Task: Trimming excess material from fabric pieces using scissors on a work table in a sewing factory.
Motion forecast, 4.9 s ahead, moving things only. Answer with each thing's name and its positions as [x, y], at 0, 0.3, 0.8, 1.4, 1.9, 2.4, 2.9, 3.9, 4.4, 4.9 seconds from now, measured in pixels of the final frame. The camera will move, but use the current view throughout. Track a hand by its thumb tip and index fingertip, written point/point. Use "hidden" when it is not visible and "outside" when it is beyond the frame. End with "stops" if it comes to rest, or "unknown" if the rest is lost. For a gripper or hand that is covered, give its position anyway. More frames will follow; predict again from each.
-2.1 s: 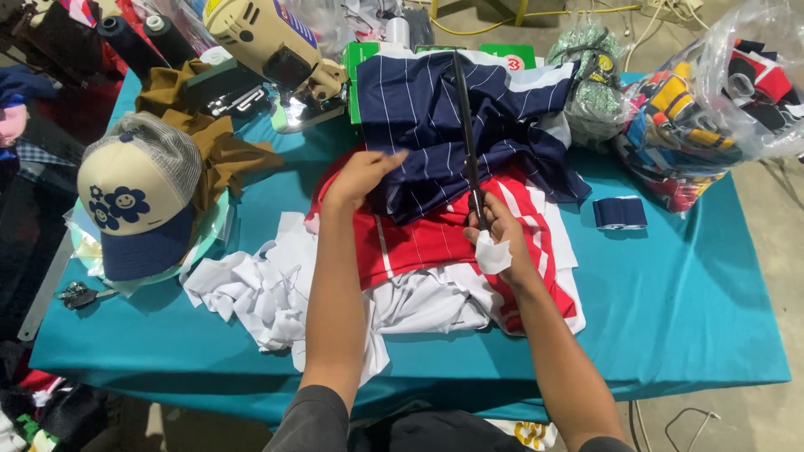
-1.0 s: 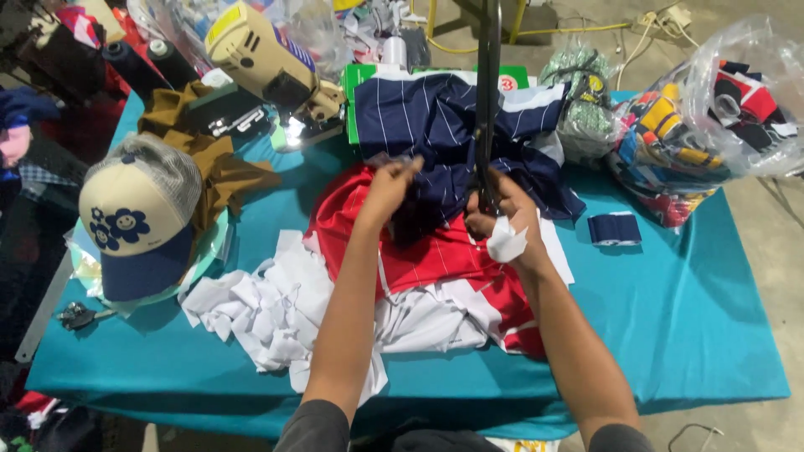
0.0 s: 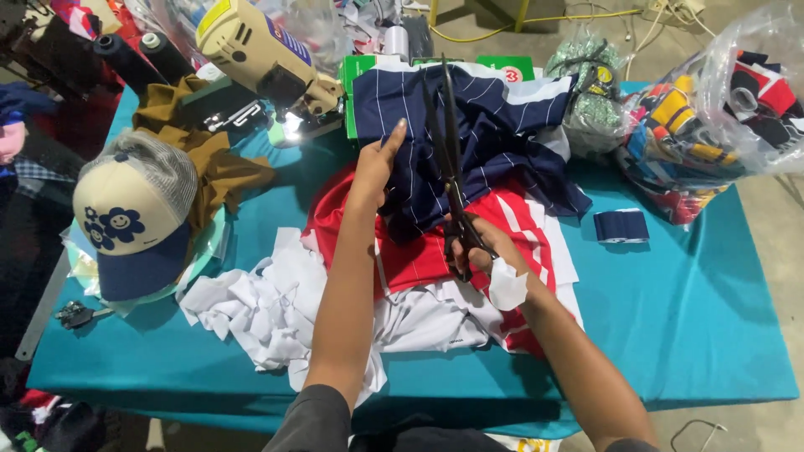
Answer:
large black tailor's scissors: [452, 188] [452, 208] [459, 226] [455, 225] [453, 204] [447, 203] [447, 203] [448, 206] [448, 208] [473, 221]
left hand: [400, 129]/[404, 146] [399, 127]/[404, 150] [380, 115]/[388, 114] [405, 117]/[405, 112] [413, 124]/[429, 133] [400, 138]/[407, 121] [396, 136]/[405, 119] [398, 135]/[406, 117] [397, 134]/[411, 119] [362, 118]/[387, 107]
right hand: [463, 254]/[446, 238] [467, 269]/[451, 261] [496, 277]/[470, 284] [481, 278]/[457, 275] [461, 262]/[452, 255] [447, 265]/[452, 255] [445, 261]/[451, 257] [444, 263]/[447, 252] [450, 266]/[450, 257] [510, 267]/[472, 273]

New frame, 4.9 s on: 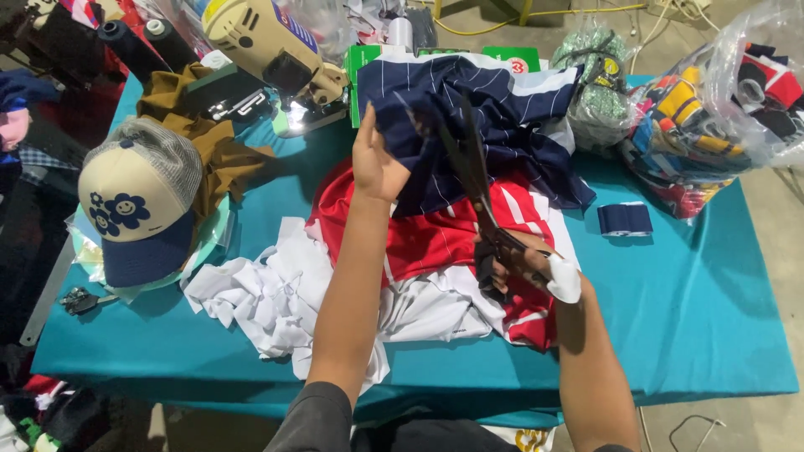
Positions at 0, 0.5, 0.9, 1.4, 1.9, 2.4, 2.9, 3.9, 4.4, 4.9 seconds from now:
large black tailor's scissors: [482, 207] [498, 224] [480, 235] [473, 224] [468, 207] [466, 195] [457, 202] [466, 207] [462, 202] [461, 201]
left hand: [371, 105]/[397, 94] [364, 112]/[365, 130] [391, 120]/[400, 138] [409, 131]/[410, 130] [428, 130]/[440, 136] [453, 134]/[454, 130] [423, 125]/[431, 127] [454, 130]/[453, 131] [431, 127]/[446, 134] [423, 126]/[440, 137]
right hand: [519, 253]/[479, 260] [569, 272]/[521, 279] [543, 291]/[508, 290] [514, 274]/[486, 276] [487, 260]/[463, 258] [461, 268]/[464, 252] [463, 273]/[459, 255] [480, 264]/[452, 255] [471, 263]/[458, 255] [471, 262]/[459, 256]

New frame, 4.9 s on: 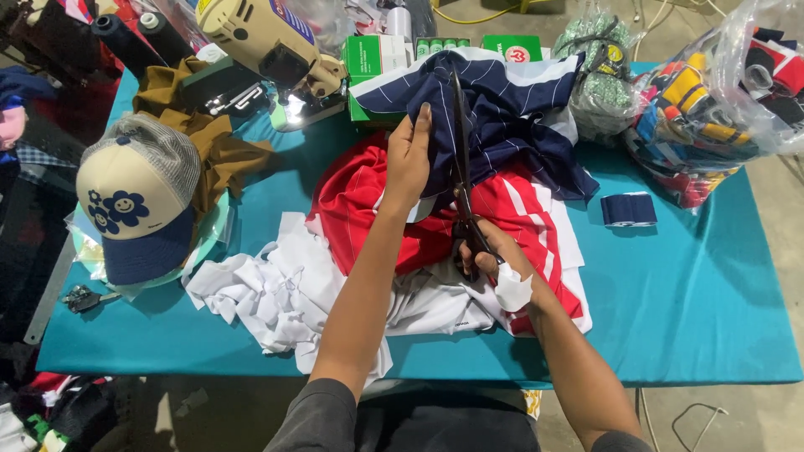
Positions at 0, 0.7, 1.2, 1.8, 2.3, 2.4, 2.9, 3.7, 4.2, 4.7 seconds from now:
large black tailor's scissors: [461, 195] [460, 194] [458, 193] [458, 194] [460, 193] [460, 193] [460, 194] [467, 214] [531, 185] [517, 185]
left hand: [422, 119]/[439, 130] [421, 118]/[432, 103] [415, 118]/[434, 120] [417, 110]/[431, 104] [417, 111]/[436, 125] [415, 114]/[433, 130] [416, 113]/[434, 130] [385, 118]/[395, 127] [401, 138]/[418, 138] [421, 119]/[424, 117]
right hand: [472, 256]/[460, 250] [465, 255]/[459, 251] [457, 248]/[458, 253] [466, 254]/[453, 237] [462, 252]/[462, 244] [461, 252]/[459, 243] [459, 249]/[458, 243] [492, 267]/[464, 259] [574, 220]/[510, 217] [557, 227]/[499, 215]

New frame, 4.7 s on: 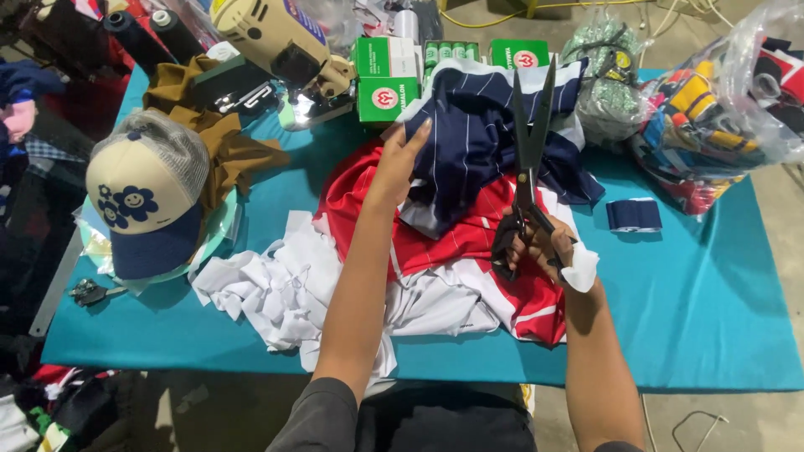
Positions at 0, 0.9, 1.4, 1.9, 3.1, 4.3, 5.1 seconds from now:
large black tailor's scissors: [525, 188] [483, 224] [487, 201] [483, 198] [476, 197] [534, 215] [504, 222]
navy pinstriped fabric: [487, 138] [486, 134] [503, 132] [505, 132] [504, 133] [489, 138] [484, 140]
left hand: [431, 121]/[433, 120] [402, 110]/[408, 92] [450, 131]/[449, 106] [442, 131]/[441, 105] [438, 130]/[435, 102] [399, 113]/[420, 96] [405, 103]/[418, 119]
right hand: [565, 230]/[506, 218] [523, 280]/[478, 275] [492, 264]/[474, 255] [479, 258]/[474, 254] [469, 251]/[471, 256] [596, 276]/[527, 274] [564, 283]/[511, 288]

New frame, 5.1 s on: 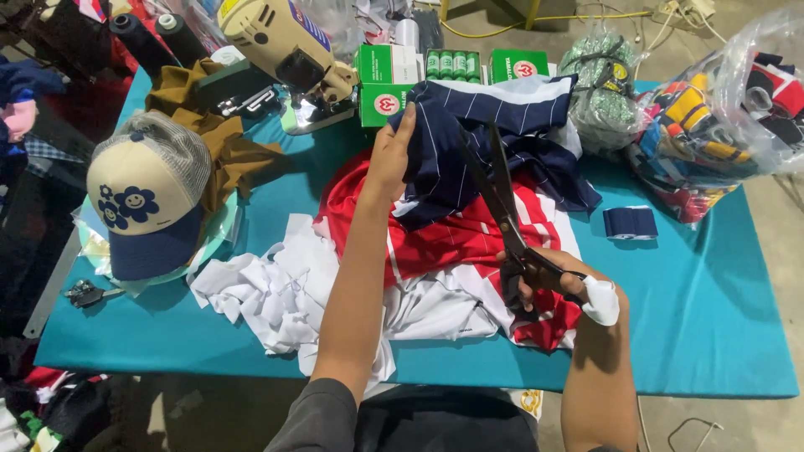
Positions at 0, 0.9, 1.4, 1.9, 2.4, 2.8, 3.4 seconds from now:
large black tailor's scissors: [506, 223] [479, 211] [483, 208] [473, 204] stops
navy pinstriped fabric: [487, 143] [493, 139] [503, 139] [496, 139] stops
left hand: [409, 104]/[422, 121] [425, 121]/[442, 133] [455, 128]/[465, 128] [426, 130]/[442, 128] [421, 131]/[437, 127] stops
right hand: [566, 283]/[513, 289] [494, 277]/[477, 260] [489, 273]/[479, 260] [479, 272]/[474, 256] [478, 270]/[473, 252] [473, 272]/[469, 251] [471, 268]/[469, 248]

